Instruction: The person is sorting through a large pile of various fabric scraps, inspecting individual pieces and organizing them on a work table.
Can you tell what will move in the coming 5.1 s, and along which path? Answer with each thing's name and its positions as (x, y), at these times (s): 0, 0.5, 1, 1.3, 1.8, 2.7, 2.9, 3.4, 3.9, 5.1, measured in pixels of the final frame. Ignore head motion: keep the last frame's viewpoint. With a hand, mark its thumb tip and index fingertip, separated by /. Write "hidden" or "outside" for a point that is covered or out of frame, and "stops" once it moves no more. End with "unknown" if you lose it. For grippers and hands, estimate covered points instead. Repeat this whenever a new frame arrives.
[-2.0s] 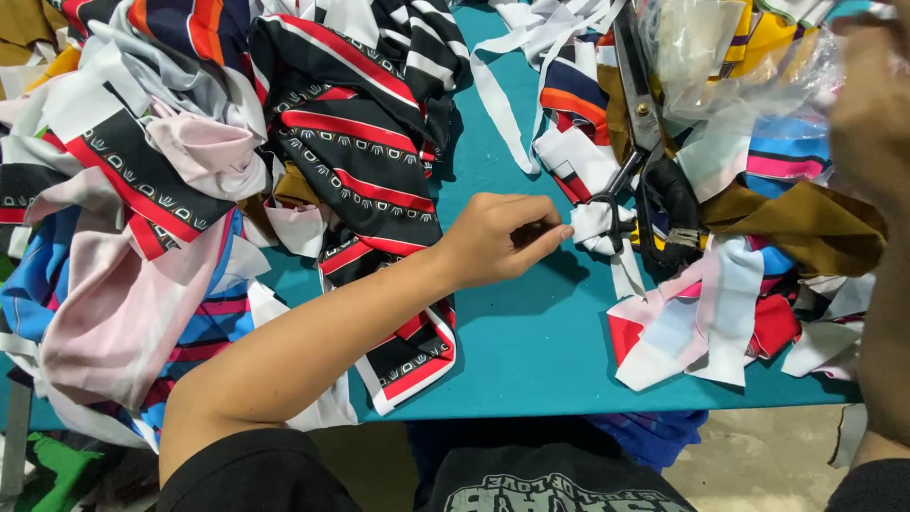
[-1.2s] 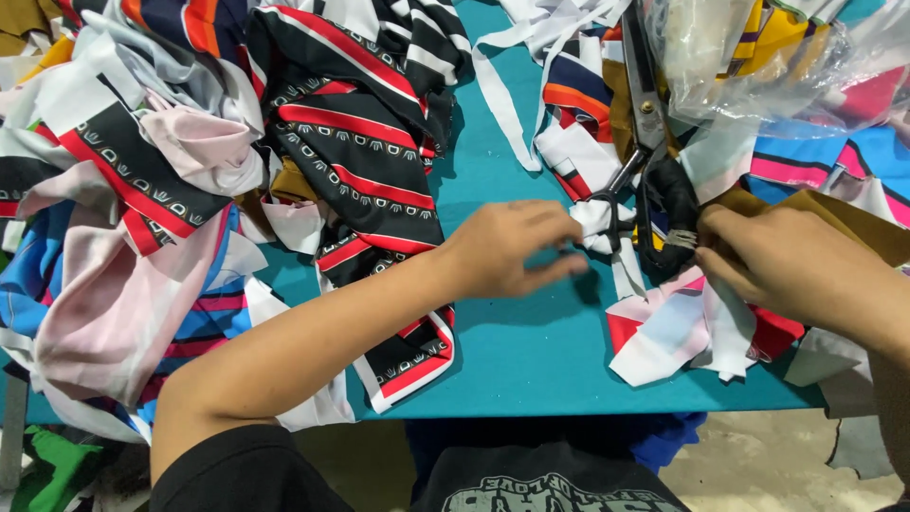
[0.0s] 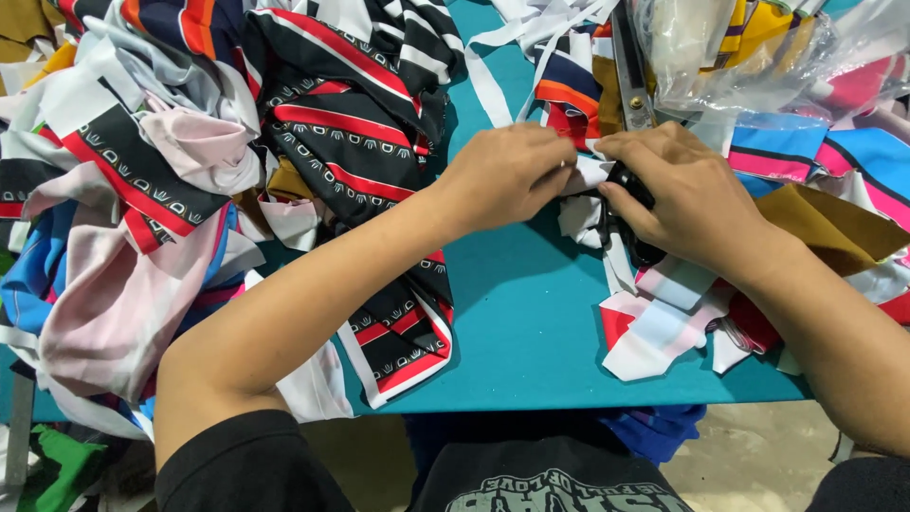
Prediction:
navy and orange striped fabric strip: (567, 88) (582, 131) (577, 140) (545, 143) (546, 224) (559, 225) (565, 203) (557, 171) (511, 135) (580, 144)
left hand: (569, 170)/(566, 170) (596, 119)/(609, 107) (583, 170)/(563, 173) (516, 177)/(501, 177) (567, 293)/(566, 309) (569, 244)/(580, 204) (550, 195)/(553, 182) (518, 147)/(533, 140) (454, 89)/(462, 84) (434, 148)/(434, 161)
right hand: (601, 194)/(602, 145) (607, 169)/(609, 123) (620, 159)/(611, 143) (597, 183)/(593, 121) (563, 239)/(546, 172) (584, 229)/(557, 243) (566, 237)/(553, 200) (584, 207)/(578, 169) (587, 225)/(583, 203) (728, 120)/(718, 113)

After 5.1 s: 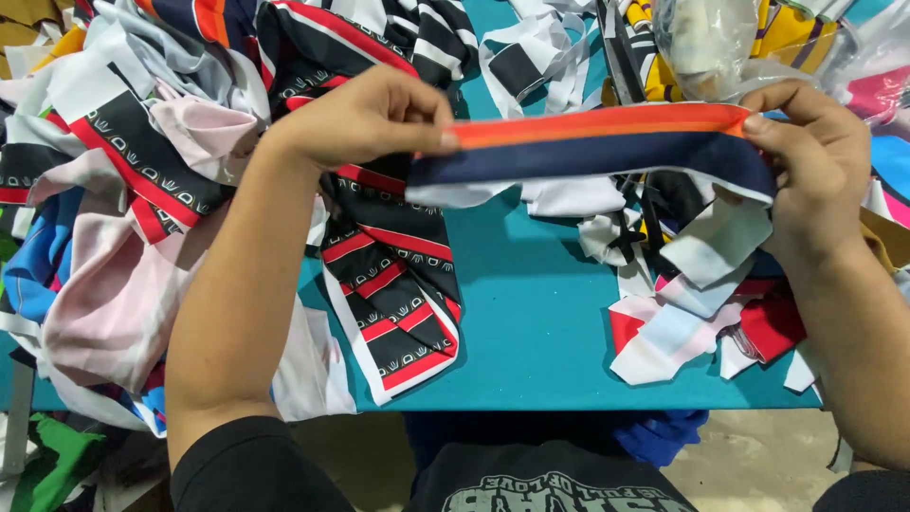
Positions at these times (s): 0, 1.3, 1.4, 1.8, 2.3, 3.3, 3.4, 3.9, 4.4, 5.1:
navy and orange striped fabric strip: (597, 145) (520, 170) (553, 187) (564, 194) (569, 208) (504, 146) (500, 170) (541, 195) (516, 144) (526, 154)
left hand: (450, 146)/(449, 159) (529, 133)/(511, 16) (549, 186)/(595, 100) (544, 143)/(537, 144) (572, 197)/(579, 181) (436, 55)/(430, 66) (419, 131)/(423, 127) (532, 224)/(569, 183) (455, 116)/(471, 94) (490, 95)/(494, 96)
right hand: (747, 125)/(736, 118) (570, 223)/(558, 169) (603, 208)/(564, 180) (625, 171)/(614, 169) (572, 239)/(584, 136) (587, 229)/(571, 208) (577, 218)/(558, 200) (574, 229)/(556, 220) (576, 210)/(571, 241) (612, 160)/(604, 163)

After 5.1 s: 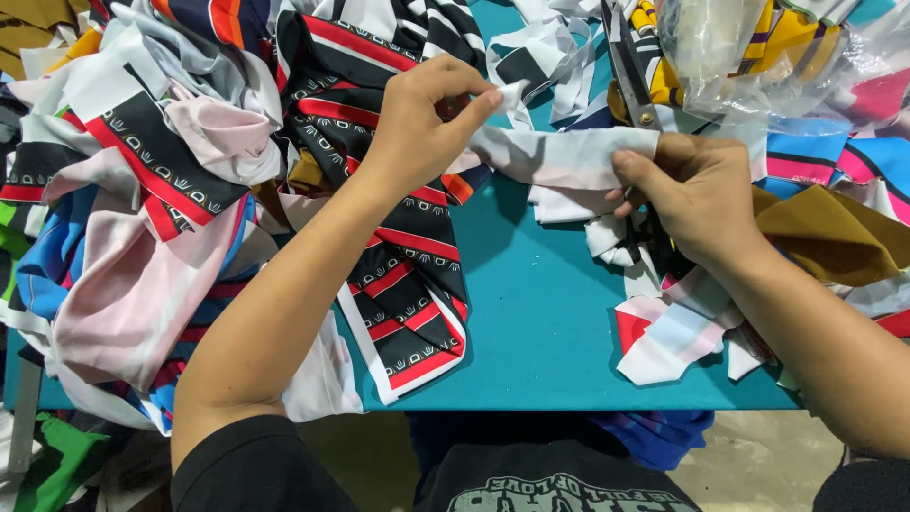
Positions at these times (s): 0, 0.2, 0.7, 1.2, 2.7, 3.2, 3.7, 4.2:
navy and orange striped fabric strip: (533, 154) (548, 166) (568, 180) (564, 189) (558, 205) (575, 193) (638, 132) (596, 140)
left hand: (498, 95)/(502, 97) (525, 123)/(536, 118) (574, 193)/(584, 167) (573, 203)/(581, 166) (571, 189)/(572, 185) (565, 196)/(573, 175) (479, 155)/(470, 168) (441, 165)/(399, 155)
right hand: (618, 160)/(610, 163) (604, 178)/(589, 168) (602, 166)/(578, 175) (588, 182)/(576, 193) (581, 206)/(568, 197) (649, 168)/(637, 171) (873, 77)/(871, 69) (792, 90)/(796, 95)

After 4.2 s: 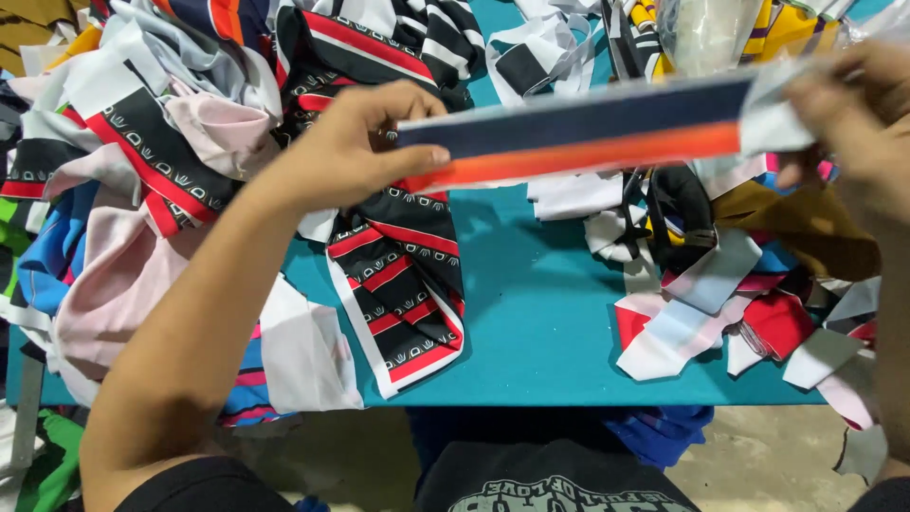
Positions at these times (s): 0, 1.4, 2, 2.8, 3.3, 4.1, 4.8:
navy and orange striped fabric strip: (597, 135) (529, 164) (511, 201) (544, 207) (584, 228) (601, 222) (550, 220)
left hand: (442, 160)/(400, 150) (375, 150)/(360, 122) (403, 164)/(402, 130) (442, 185)/(435, 170) (610, 211)/(595, 203) (630, 226)/(649, 180) (515, 232)/(523, 223)
right hand: (793, 85)/(798, 90) (691, 161)/(688, 167) (631, 180)/(628, 182) (658, 188)/(657, 186) (616, 212)/(606, 225) (625, 233)/(620, 234) (564, 256)/(546, 192)

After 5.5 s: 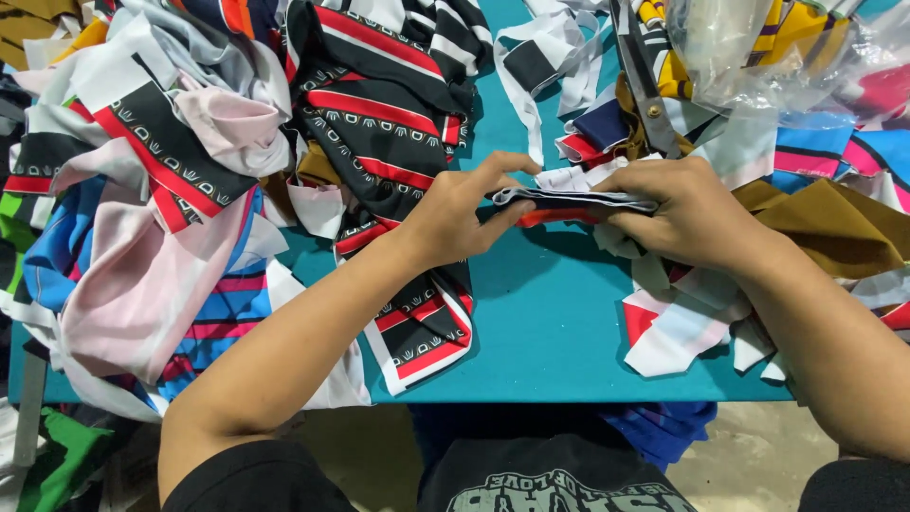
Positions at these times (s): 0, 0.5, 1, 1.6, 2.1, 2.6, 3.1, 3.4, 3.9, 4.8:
left hand: (530, 211)/(534, 174) (528, 215)/(530, 191) (529, 205)/(539, 189) (539, 216)/(546, 201) (549, 218)/(572, 199) (538, 218)/(531, 197) (525, 214)/(527, 199) (523, 204)/(518, 199) (515, 193)/(523, 159) (513, 187)/(531, 162)

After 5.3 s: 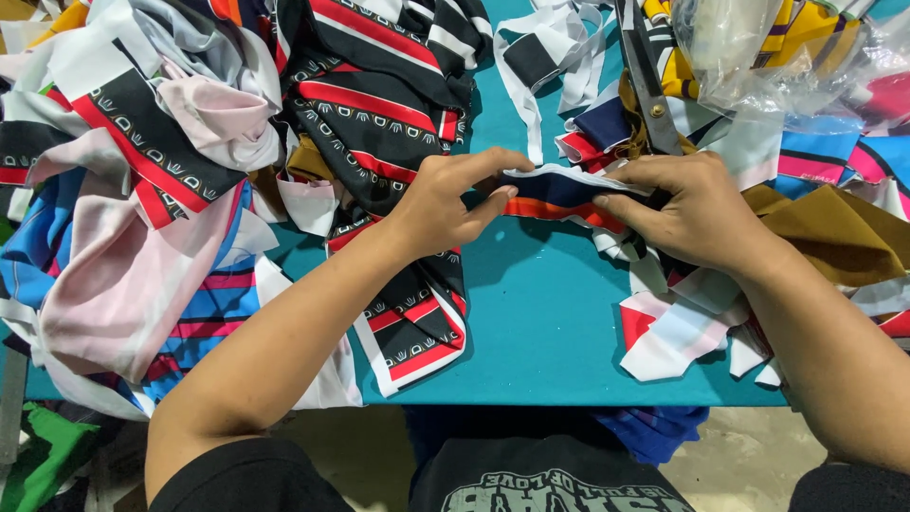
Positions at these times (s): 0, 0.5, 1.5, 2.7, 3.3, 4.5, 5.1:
navy and orange striped fabric strip: (564, 193) (565, 199) (566, 198) (554, 226) (550, 214) (559, 198) (558, 208)
left hand: (513, 192)/(527, 169) (508, 199)/(513, 196) (506, 186)/(498, 177) (563, 221)/(558, 194) (534, 176)/(542, 161) (554, 230)/(555, 188) (546, 215)/(550, 199)
right hand: (599, 205)/(591, 186) (598, 209)/(588, 184) (613, 208)/(596, 184) (568, 197)/(541, 224) (554, 211)/(535, 214) (565, 212)/(557, 206) (567, 213)/(550, 195)

